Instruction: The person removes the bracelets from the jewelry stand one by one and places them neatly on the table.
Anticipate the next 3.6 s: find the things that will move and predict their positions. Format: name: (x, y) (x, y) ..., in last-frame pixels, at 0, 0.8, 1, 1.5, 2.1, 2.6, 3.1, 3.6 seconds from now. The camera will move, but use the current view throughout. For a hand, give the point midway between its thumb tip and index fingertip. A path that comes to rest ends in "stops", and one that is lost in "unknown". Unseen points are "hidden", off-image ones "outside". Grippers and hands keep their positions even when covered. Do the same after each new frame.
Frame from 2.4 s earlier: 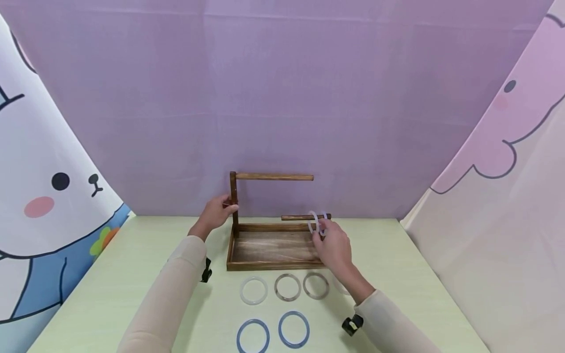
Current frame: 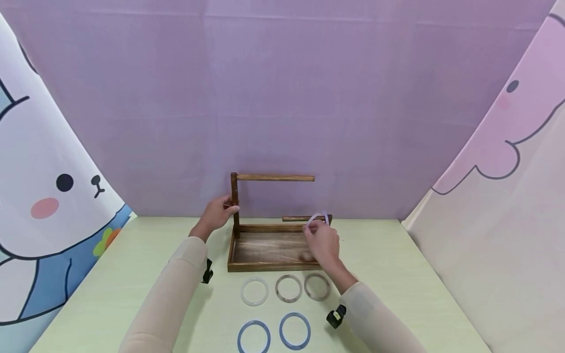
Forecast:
pale pink translucent bangle: (316, 225) (314, 224) (314, 223) (312, 221) (311, 220) (306, 220) (301, 221) (295, 222)
right hand: (303, 227) (309, 229) (310, 228) (311, 227) (308, 226) (303, 226) (297, 227) (291, 227)

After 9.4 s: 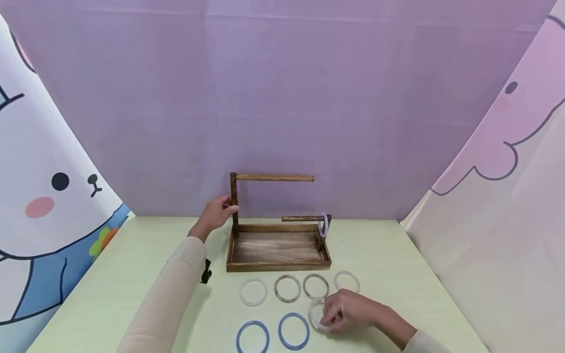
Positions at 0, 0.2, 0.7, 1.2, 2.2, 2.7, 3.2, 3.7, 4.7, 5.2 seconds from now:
right hand: (322, 332) (324, 336) (328, 341) (329, 340) (324, 315) (322, 287) (324, 261) (327, 243) (320, 230) (321, 230)

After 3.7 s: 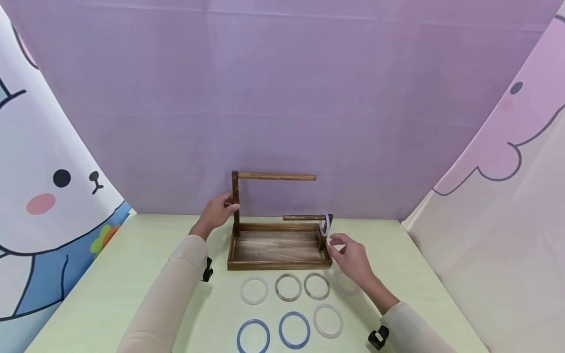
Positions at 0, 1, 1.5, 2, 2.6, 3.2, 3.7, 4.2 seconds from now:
lavender bangle: (326, 225) (324, 224) (324, 224) (325, 220) (323, 219) (318, 219) (313, 219) (306, 218)
right hand: (328, 243) (322, 229) (323, 229) (323, 226) (321, 226) (315, 227) (310, 227) (303, 227)

